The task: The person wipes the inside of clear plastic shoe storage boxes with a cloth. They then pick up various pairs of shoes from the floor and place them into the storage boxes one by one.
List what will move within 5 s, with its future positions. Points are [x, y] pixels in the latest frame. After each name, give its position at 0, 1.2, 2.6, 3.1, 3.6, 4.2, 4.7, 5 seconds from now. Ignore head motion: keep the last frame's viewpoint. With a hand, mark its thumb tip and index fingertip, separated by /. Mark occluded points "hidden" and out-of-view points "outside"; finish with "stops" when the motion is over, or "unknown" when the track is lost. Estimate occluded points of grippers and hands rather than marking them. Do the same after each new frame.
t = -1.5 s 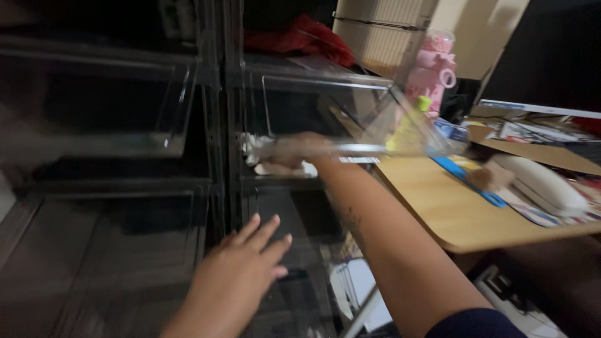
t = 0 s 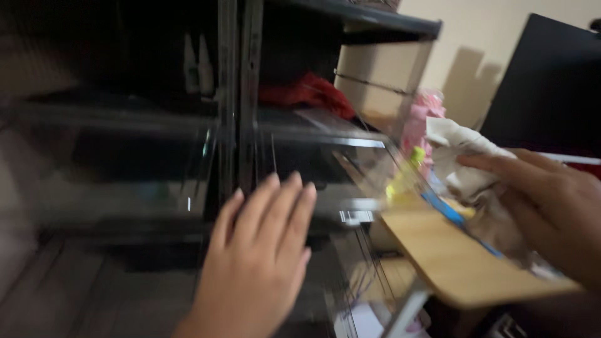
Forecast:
white and beige wiping cloth: [474, 178] [286, 140] [287, 133] stops
red cloth: [308, 95] [308, 95] [308, 136] [293, 122] [290, 114] [293, 114] [293, 135] [281, 116]
left hand: [307, 255]/[308, 191] [265, 213]/[266, 195] [254, 171]/[251, 155] [248, 165]/[243, 153] [249, 162]/[243, 157] [245, 172]/[241, 162] [245, 173]/[246, 156] [245, 163]/[248, 148]
right hand: [503, 189]/[462, 156] [262, 135]/[264, 134] [294, 127]/[293, 123] [301, 110]/[299, 107] [283, 116]/[278, 109] [285, 115]/[285, 106] [285, 138]/[285, 136] [286, 133]/[288, 132]

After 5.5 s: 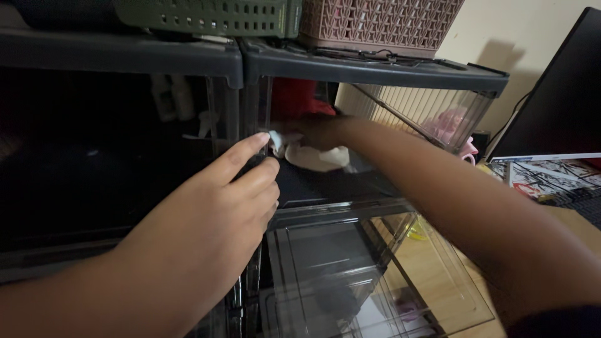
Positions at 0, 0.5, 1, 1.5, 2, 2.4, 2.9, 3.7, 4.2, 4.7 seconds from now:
white and beige wiping cloth: [312, 153] [313, 179] [320, 184] [344, 164] outside hidden outside outside outside hidden
left hand: [244, 242]/[250, 201] [243, 241]/[265, 196] [240, 241]/[252, 198] [236, 265]/[263, 217] unknown
right hand: [300, 145]/[278, 130] [287, 163]/[275, 151] [301, 186]/[284, 160] [334, 125]/[318, 94] unknown

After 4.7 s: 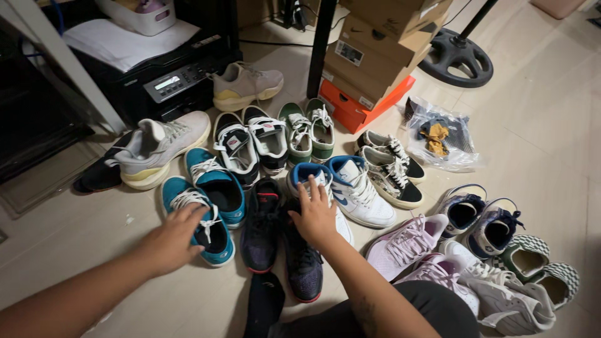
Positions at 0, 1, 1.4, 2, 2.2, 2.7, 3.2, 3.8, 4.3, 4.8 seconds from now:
multicolor checkered sneaker with black toe: [391, 178] [391, 178] [391, 178] [391, 178] [391, 178] [391, 178] [410, 186] [428, 141] [279, 139] outside
multicolor checkered sneaker with black toe: [391, 154] [391, 154] [391, 154] [391, 154] [391, 154] [391, 154] [404, 158] [382, 119] [214, 153] outside
left hand: [201, 250]/[208, 206] [206, 223]/[212, 185] [203, 203]/[206, 170] [229, 191]/[232, 161] [279, 187]/[280, 159] [328, 203]/[324, 175] [327, 204]/[323, 175] [319, 173]/[314, 138] [218, 206]/[216, 149] outside
right hand: [291, 214]/[300, 182] [255, 186]/[256, 156] [247, 187]/[250, 160] [270, 168]/[273, 154] [323, 155]/[329, 141] [358, 161]/[380, 147] [360, 150]/[376, 154] [356, 147]/[373, 134] [233, 201]/[227, 154] [8, 260]/outside

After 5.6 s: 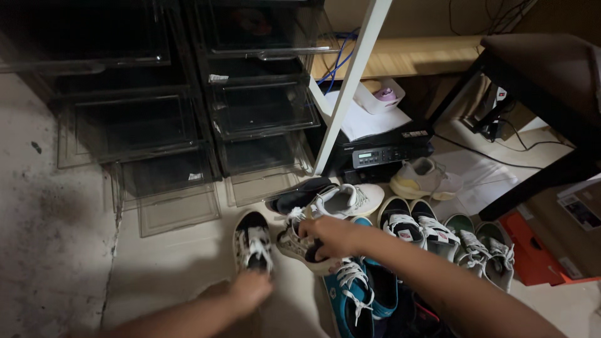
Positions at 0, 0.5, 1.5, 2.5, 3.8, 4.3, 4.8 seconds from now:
multicolor checkered sneaker with black toe: [306, 244] [314, 236] hidden hidden hidden hidden outside
left hand: [261, 291]/[260, 289] [285, 270]/[279, 235] [268, 98]/outside unknown
right hand: [321, 260]/[304, 237] [319, 246]/[310, 227] outside unknown

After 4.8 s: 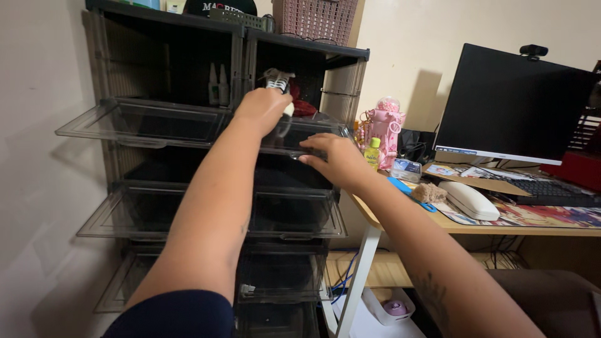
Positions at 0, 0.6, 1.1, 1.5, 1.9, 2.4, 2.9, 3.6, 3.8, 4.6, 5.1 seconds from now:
multicolor checkered sneaker with black toe: [278, 91] [274, 90] [272, 86] [270, 92] [265, 53] stops
left hand: [277, 106]/[281, 106] [270, 106]/[273, 102] [290, 112]/[275, 104] [301, 115]/[280, 111] [305, 131]/[294, 123] [306, 256]/[309, 239] outside outside outside outside outside
right hand: [302, 161]/[302, 143] [302, 165]/[300, 143] [302, 164]/[298, 141] [302, 166]/[299, 142] [306, 167]/[305, 139] [314, 231]/[309, 209] outside outside outside outside outside

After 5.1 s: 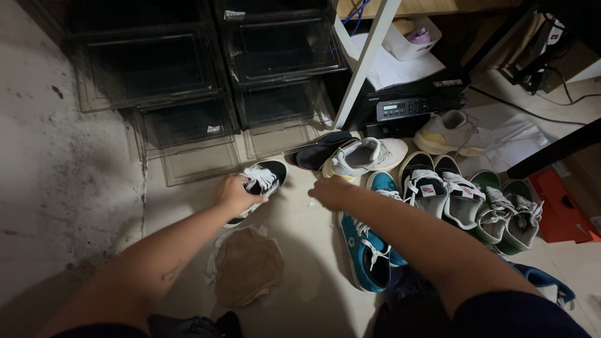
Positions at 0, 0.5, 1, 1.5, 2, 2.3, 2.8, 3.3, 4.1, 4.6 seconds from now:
multicolor checkered sneaker with black toe: [254, 190] [277, 191] [289, 179] [294, 162] [323, 97] [351, 71] hidden hidden hidden hidden
left hand: [266, 202]/[248, 181] [252, 185]/[257, 174] [252, 173]/[265, 162] [259, 159]/[269, 151] [251, 113]/[272, 110] [251, 90]/[292, 98] outside unknown
right hand: [324, 204]/[313, 195] [329, 178]/[324, 144] [345, 169]/[327, 133] [345, 132]/[347, 98] [383, 88]/[389, 59] [426, 88]/[434, 15] unknown

